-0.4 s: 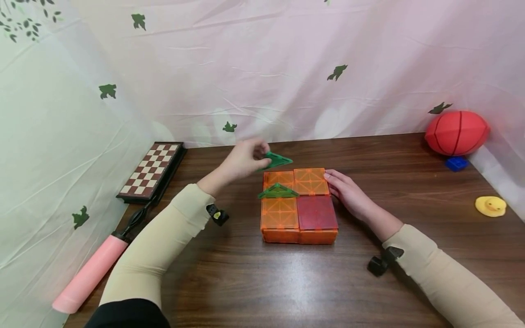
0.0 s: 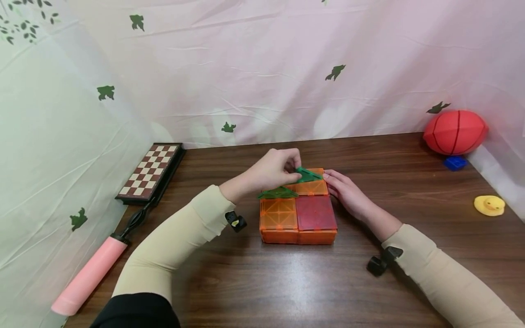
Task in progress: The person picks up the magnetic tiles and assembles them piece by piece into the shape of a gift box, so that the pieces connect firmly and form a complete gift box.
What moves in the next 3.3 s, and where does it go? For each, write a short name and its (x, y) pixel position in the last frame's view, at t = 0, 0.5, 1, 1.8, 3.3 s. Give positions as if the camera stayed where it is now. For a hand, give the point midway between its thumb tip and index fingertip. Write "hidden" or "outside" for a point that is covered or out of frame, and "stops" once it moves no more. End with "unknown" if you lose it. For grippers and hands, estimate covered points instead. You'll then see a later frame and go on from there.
dark green triangular magnetic tile: (307, 176) (311, 188) (315, 190) (313, 189) (309, 189)
left hand: (304, 174) (310, 185) (311, 187) (309, 188) (258, 200)
right hand: (325, 175) (324, 175) (325, 175) (325, 174) (342, 200)

